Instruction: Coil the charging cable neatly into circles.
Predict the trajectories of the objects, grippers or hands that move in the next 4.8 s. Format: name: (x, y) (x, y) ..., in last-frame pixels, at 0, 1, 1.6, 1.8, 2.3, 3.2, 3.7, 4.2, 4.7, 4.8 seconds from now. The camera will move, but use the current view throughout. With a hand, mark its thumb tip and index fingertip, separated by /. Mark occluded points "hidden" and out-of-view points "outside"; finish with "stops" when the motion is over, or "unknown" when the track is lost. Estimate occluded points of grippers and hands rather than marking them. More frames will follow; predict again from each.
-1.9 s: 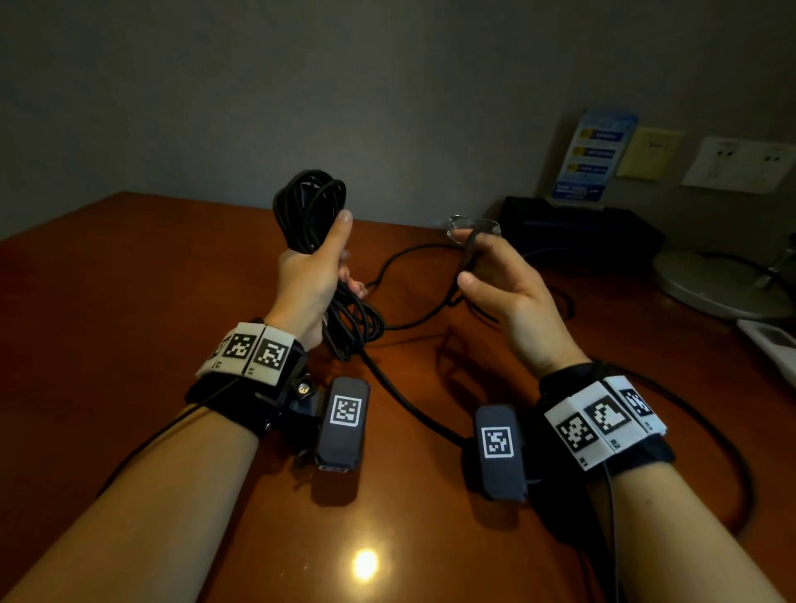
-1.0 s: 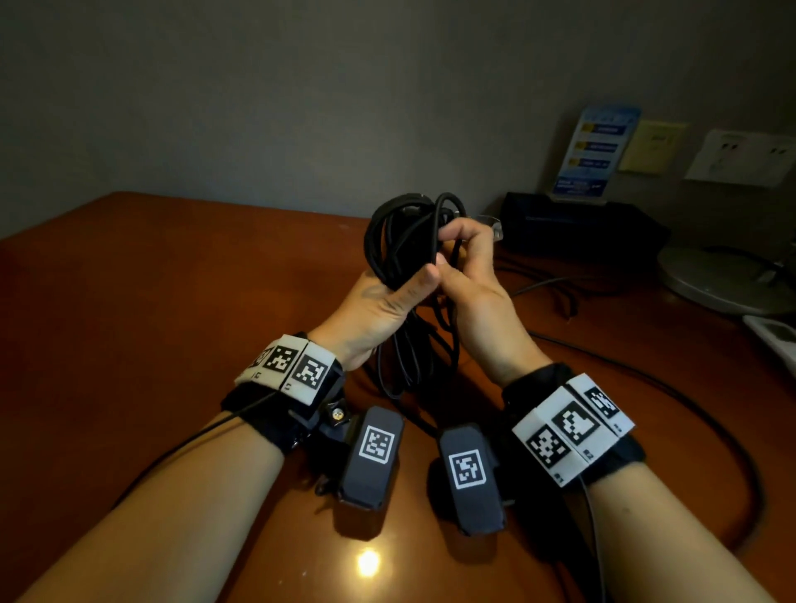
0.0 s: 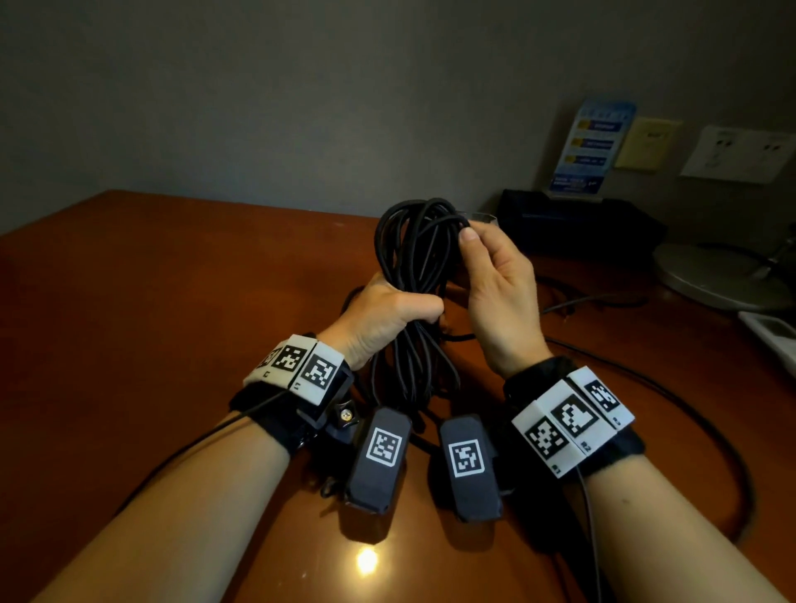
black charging cable: (418, 281) (432, 293) (435, 296) (447, 300) (442, 303) (275, 254) (263, 247) (327, 243) (362, 246) (348, 244)
left hand: (444, 317)/(440, 306) (450, 343)/(452, 342) (455, 343)/(465, 339) (467, 349)/(470, 340) (469, 344)/(477, 334) (291, 213)/(291, 239) (295, 237)/(296, 246) (364, 221)/(352, 239) (400, 239)/(395, 252) (384, 228)/(384, 247)
right hand: (470, 232)/(445, 228) (488, 216)/(471, 217) (491, 209)/(441, 218) (490, 206)/(448, 223) (484, 234)/(467, 221) (506, 279)/(492, 280) (506, 281)/(494, 284) (442, 338)/(433, 341) (427, 319)/(419, 323) (424, 313)/(418, 320)

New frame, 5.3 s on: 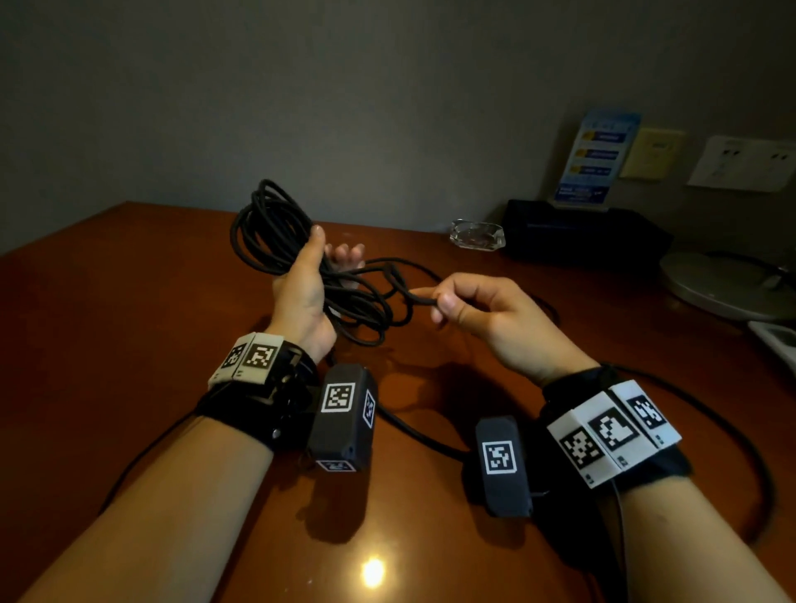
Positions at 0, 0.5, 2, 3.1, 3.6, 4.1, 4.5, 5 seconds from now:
black charging cable: (321, 266) (380, 271) (405, 293) (424, 299) (417, 301) (411, 296) (376, 277) (345, 259)
left hand: (323, 227)/(332, 249) (412, 256)/(410, 269) (437, 320)/(414, 327) (462, 313)/(467, 327) (452, 328)/(451, 333) (441, 303)/(454, 298) (408, 263)/(423, 263) (373, 238)/(396, 226)
right hand: (435, 299)/(436, 326) (434, 287)/(438, 318) (524, 228)/(514, 205) (453, 324)/(440, 319) (482, 262)/(471, 276) (434, 301)/(430, 316) (423, 301)/(422, 318) (433, 294)/(420, 310)

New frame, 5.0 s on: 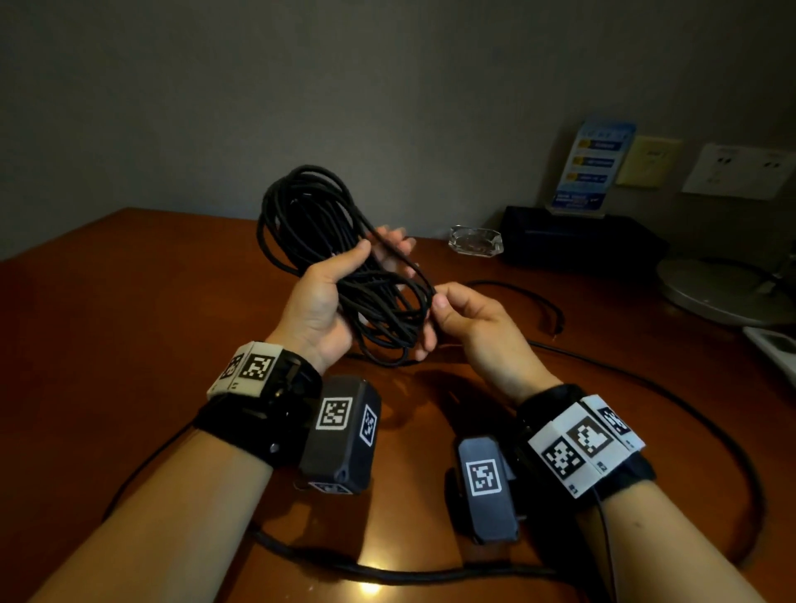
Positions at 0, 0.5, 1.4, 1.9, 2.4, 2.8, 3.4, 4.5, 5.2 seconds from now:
black charging cable: (346, 266) (326, 251) (274, 257) (315, 263) (379, 274) (399, 288) (297, 257) (443, 340) (379, 285)
left hand: (373, 245)/(396, 234) (351, 219)/(355, 238) (293, 242)/(287, 251) (346, 244)/(324, 252) (419, 260)/(405, 280) (440, 318)/(423, 288) (322, 256)/(316, 254) (455, 370)/(436, 373) (415, 294)/(422, 299)
right hand: (432, 301)/(420, 316) (424, 299)/(429, 325) (495, 287)/(481, 289) (414, 333)/(414, 362) (434, 281)/(440, 322) (446, 266)/(448, 305) (436, 316)/(427, 310) (528, 241)/(518, 231) (431, 309)/(419, 279)

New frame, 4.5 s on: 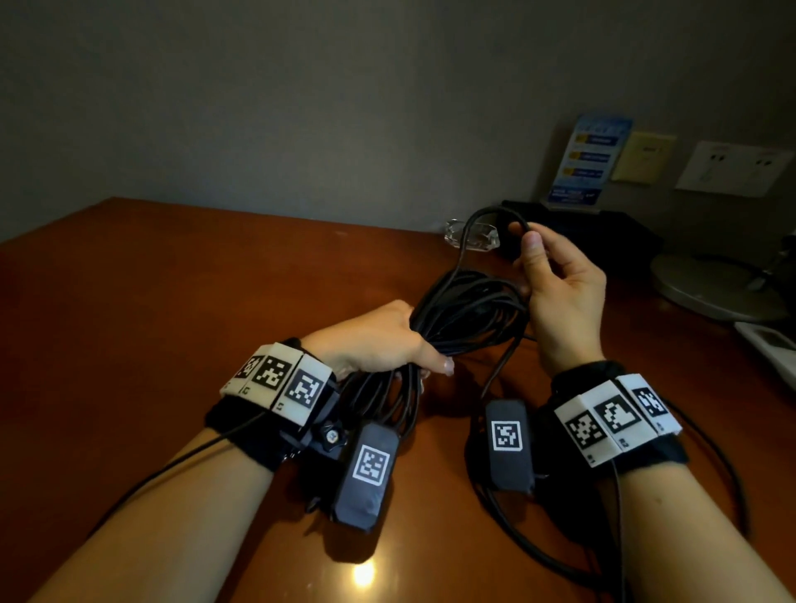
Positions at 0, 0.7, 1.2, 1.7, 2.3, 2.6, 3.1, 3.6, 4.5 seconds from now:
black charging cable: (442, 333) (377, 277) (383, 285) (397, 287) (330, 260) (287, 249) (275, 245) (268, 247) (320, 259)
left hand: (454, 364)/(434, 367) (414, 287)/(421, 291) (426, 303)/(433, 303) (430, 303)/(433, 316) (354, 249)/(358, 255) (310, 241)/(292, 247) (289, 235)/(271, 241) (283, 231)/(283, 236) (353, 240)/(344, 245)
right hand: (528, 234)/(518, 223) (430, 302)/(418, 271) (418, 318)/(397, 313) (415, 325)/(393, 312) (410, 344)/(423, 282) (400, 403)/(393, 394) (386, 445)/(420, 439) (411, 415)/(424, 422) (446, 364)/(437, 360)

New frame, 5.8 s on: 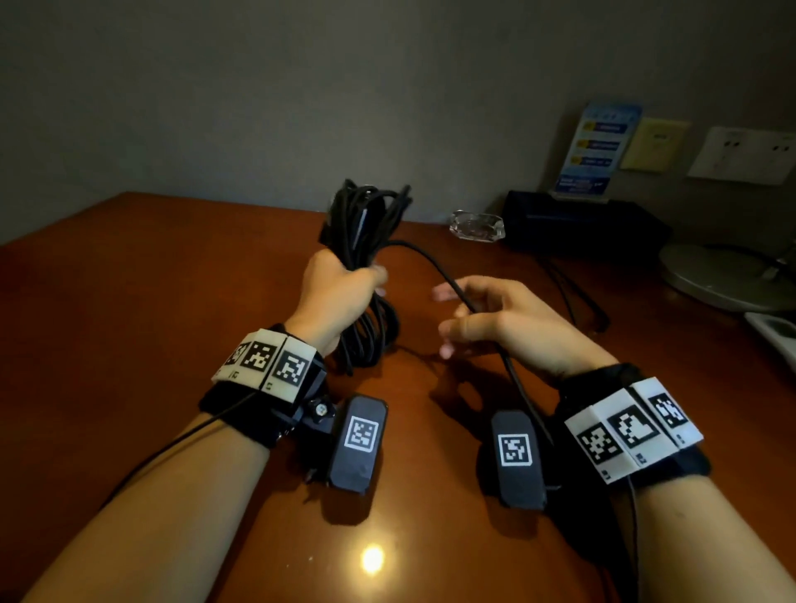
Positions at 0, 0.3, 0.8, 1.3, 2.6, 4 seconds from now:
black charging cable: (363, 259) (313, 252) (363, 269) (401, 285) (407, 290) (424, 299)
left hand: (383, 273)/(381, 270) (335, 258)/(331, 265) (386, 300)/(391, 273) (420, 331)/(431, 311) (434, 332)/(444, 310) (454, 324)/(468, 324)
right hand: (442, 330)/(428, 299) (452, 324)/(443, 317) (475, 262)/(459, 244) (510, 233)/(501, 211) (444, 266)/(438, 292) (444, 298)/(422, 280)

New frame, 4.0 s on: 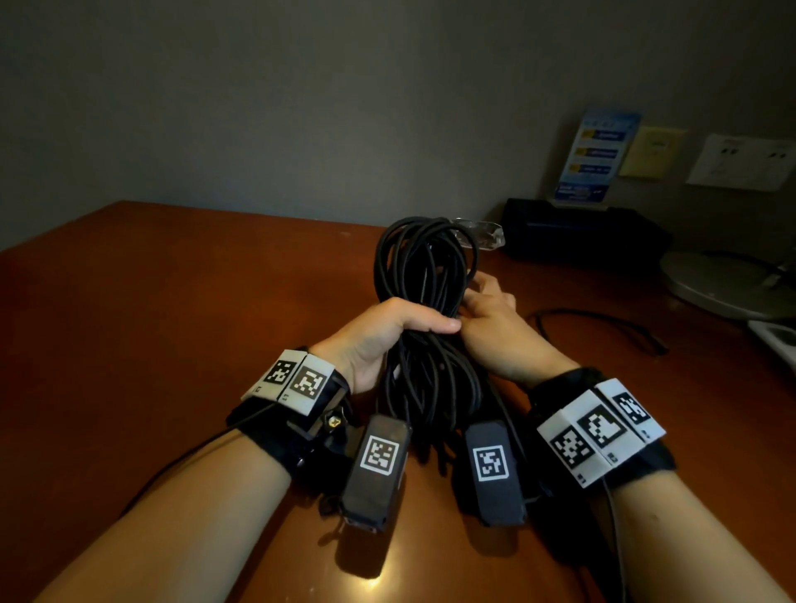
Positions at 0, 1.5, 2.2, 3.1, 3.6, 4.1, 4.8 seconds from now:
black charging cable: (427, 311) (369, 282) (338, 263) (315, 251) (322, 265) (350, 264) (365, 267)
left hand: (458, 337)/(471, 337) (388, 301)/(385, 307) (364, 255)/(381, 259) (336, 235)/(350, 244) (354, 263)/(359, 269) (378, 257)/(374, 269) (418, 279)/(380, 278)
right hand: (446, 310)/(424, 291) (541, 289)/(525, 270) (427, 318)/(415, 284) (440, 309)/(429, 308) (436, 328)/(441, 340) (436, 333)/(437, 344) (449, 314)/(456, 322)

